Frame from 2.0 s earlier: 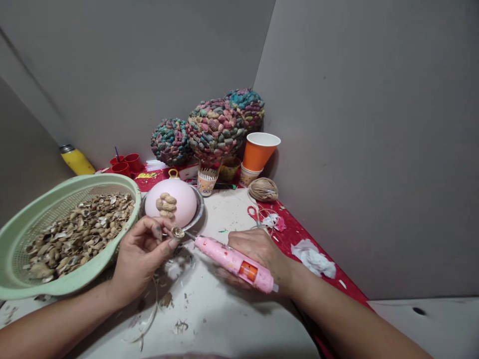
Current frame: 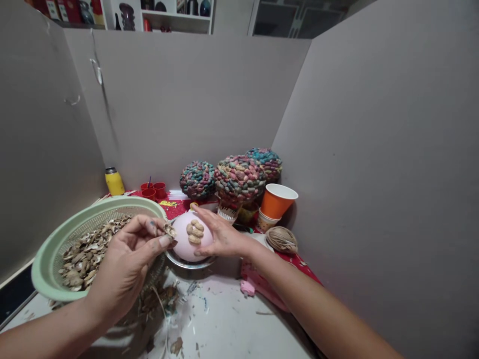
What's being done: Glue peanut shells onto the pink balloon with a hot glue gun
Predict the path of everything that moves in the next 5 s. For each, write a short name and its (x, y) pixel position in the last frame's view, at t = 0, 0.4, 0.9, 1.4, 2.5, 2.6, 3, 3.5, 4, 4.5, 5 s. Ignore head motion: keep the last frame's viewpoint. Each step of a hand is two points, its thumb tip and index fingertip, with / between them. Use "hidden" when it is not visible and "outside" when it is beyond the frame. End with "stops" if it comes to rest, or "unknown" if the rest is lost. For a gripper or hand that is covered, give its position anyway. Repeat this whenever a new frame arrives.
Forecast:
peanut shell half: (170, 230) (173, 230) (190, 229) (198, 228) (200, 229) (200, 229) (196, 228) (192, 231) stops
left hand: (171, 236)/(155, 234) (176, 236)/(160, 229) (197, 233)/(188, 228) (198, 232)/(194, 227) (198, 231)/(197, 232) (197, 231)/(197, 231) (195, 224)/(194, 224) (199, 220)/(204, 215) (199, 222)/(207, 220) (199, 224)/(206, 222) (197, 220)/(204, 218)
right hand: (195, 255)/(190, 205) (203, 249)/(202, 199) (202, 254)/(203, 200) (202, 254)/(204, 200) (203, 253)/(205, 202) (203, 253)/(204, 202) (202, 254)/(201, 204) (204, 256)/(198, 210) (190, 238)/(184, 237) (190, 238)/(186, 237) (193, 238)/(188, 234)

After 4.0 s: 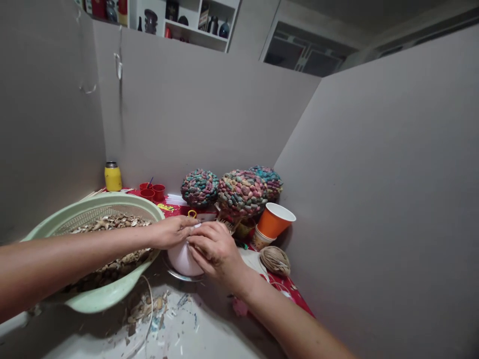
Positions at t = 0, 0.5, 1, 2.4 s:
pink hot glue gun: (240, 305) (240, 305) (240, 305) (258, 290)
left hand: (201, 230)/(208, 230) (201, 233)/(207, 231) (198, 228)/(204, 227) outside
right hand: (191, 246)/(185, 244) (190, 246)/(186, 245) (195, 247)/(190, 242) (269, 306)/(262, 287)

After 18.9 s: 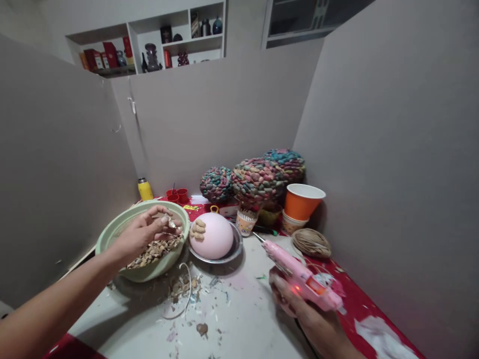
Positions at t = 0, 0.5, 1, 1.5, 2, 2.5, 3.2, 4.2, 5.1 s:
pink hot glue gun: (301, 276) (312, 264) (300, 262) (328, 252) (322, 252) (311, 254) (299, 250) hidden (291, 286)
peanut shell half: (171, 222) (259, 264) (257, 264) (254, 265) (258, 276) (253, 270) (254, 275) (248, 258) (241, 239)
left hand: (172, 219)/(170, 217) (263, 264)/(262, 255) (258, 262)/(258, 256) (257, 265)/(255, 256) (260, 275)/(256, 267) (256, 272)/(251, 265) (256, 276)/(254, 269) (250, 262)/(243, 254) (244, 244)/(237, 239)
right hand: (271, 279)/(271, 287) (288, 268)/(274, 270) (271, 268)/(274, 281) (293, 247)/(299, 258) (288, 251)/(293, 256) (282, 253)/(285, 258) (277, 249)/(275, 269) unknown

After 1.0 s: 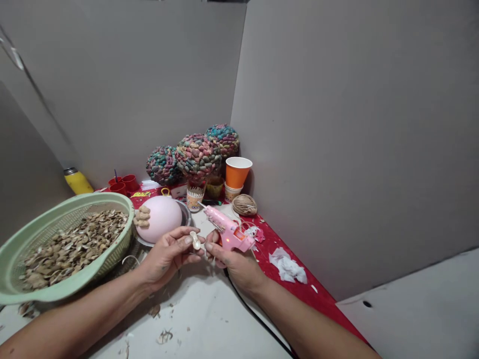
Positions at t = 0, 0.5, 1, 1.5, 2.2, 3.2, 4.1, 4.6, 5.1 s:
pink hot glue gun: (228, 228) (249, 214) (246, 215) (239, 218) (230, 218) hidden (221, 252) stops
peanut shell half: (195, 240) (195, 242) (199, 250) (196, 245) (197, 250) (188, 237) (180, 221) stops
left hand: (195, 239)/(198, 232) (195, 242)/(196, 232) (199, 249)/(198, 242) (198, 247)/(196, 241) (197, 250)/(197, 244) (188, 241)/(186, 233) (181, 226)/(177, 221) stops
right hand: (205, 241)/(211, 250) (226, 216)/(231, 223) (223, 220)/(227, 224) (218, 223)/(222, 227) (213, 222)/(215, 238) unknown

